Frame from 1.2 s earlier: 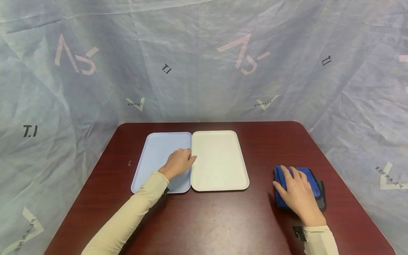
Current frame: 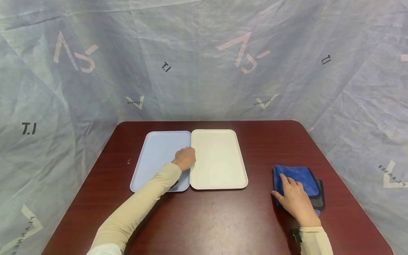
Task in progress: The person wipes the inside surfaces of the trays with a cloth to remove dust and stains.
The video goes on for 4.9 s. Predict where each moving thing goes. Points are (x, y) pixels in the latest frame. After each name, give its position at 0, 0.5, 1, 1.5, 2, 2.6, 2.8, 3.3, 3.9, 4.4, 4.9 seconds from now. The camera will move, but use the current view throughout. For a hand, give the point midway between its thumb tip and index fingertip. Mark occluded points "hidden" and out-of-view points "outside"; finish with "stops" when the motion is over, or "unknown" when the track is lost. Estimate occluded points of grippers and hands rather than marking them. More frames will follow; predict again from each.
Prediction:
cream rectangular tray: (217, 158) (213, 156) (211, 156) (213, 158) (220, 166) stops
folded blue and gray cloth: (297, 188) (297, 189) (296, 189) (270, 169) (223, 144) (216, 144) (216, 143) (228, 145) (239, 148) (248, 151) (252, 153)
left hand: (193, 157) (189, 149) (188, 146) (190, 150) (196, 155) stops
right hand: (278, 184) (282, 184) (282, 186) (273, 158) (225, 134) (198, 136) (197, 137) (211, 138) (223, 139) (236, 140) (241, 143)

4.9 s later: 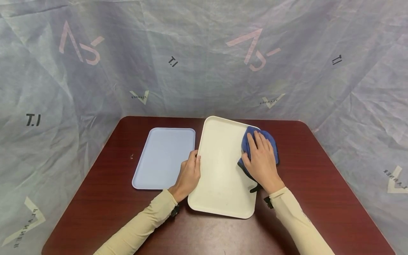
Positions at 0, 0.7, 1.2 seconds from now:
folded blue and gray cloth: (259, 153) (246, 150) (236, 148)

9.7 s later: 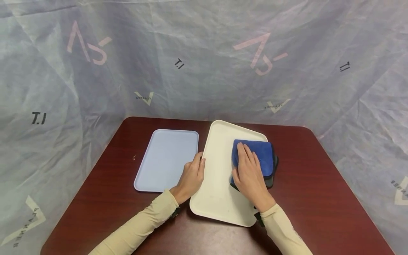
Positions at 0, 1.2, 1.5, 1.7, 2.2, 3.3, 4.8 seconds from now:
folded blue and gray cloth: (252, 165) (235, 159) (236, 160) (240, 164) (257, 167) (263, 174) (233, 160)
right hand: (238, 155) (216, 153) (217, 155) (222, 157) (240, 161) (250, 166) (216, 154)

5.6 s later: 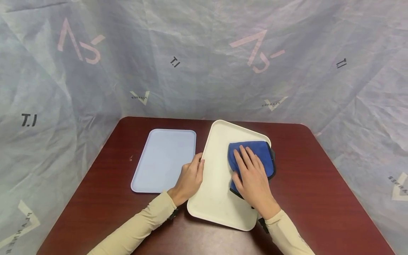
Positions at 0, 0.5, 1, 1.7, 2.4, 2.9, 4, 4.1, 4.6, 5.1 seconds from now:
folded blue and gray cloth: (251, 168) (261, 173) (261, 175) (258, 172) (231, 161) (231, 163) (253, 173) (257, 173) stops
right hand: (235, 161) (251, 164) (249, 166) (242, 164) (214, 155) (213, 159) (238, 165) (241, 165) (246, 166) (243, 165)

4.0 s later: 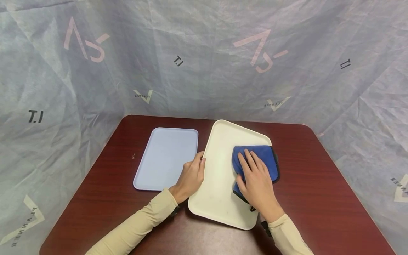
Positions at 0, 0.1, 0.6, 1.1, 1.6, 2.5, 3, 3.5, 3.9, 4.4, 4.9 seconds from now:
folded blue and gray cloth: (255, 172) (259, 173) (260, 175) (258, 174) (246, 167) (232, 162) (244, 166) (258, 171) (260, 174) (258, 176) (241, 169)
right hand: (240, 164) (243, 164) (248, 165) (245, 165) (229, 159) (214, 157) (227, 159) (244, 163) (249, 165) (245, 167) (224, 161)

